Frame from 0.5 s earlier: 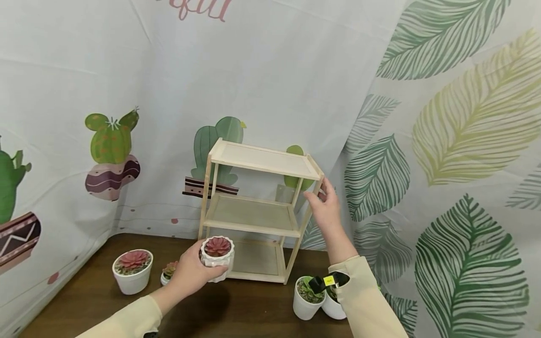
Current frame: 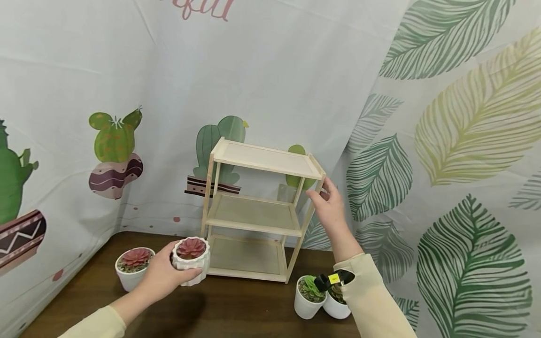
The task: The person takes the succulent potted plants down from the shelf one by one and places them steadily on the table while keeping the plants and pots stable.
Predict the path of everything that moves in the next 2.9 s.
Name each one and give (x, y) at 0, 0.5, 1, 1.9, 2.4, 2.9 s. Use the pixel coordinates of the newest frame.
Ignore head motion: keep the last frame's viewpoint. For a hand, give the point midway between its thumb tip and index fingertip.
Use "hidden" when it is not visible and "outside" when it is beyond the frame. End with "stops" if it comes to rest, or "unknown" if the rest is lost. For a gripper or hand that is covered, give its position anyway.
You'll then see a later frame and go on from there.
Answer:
red succulent in textured white pot: (191, 258) (163, 268) (150, 282) (144, 289) (143, 291) hidden
left hand: (190, 255) (163, 266) (149, 277) (142, 283) (141, 285) unknown

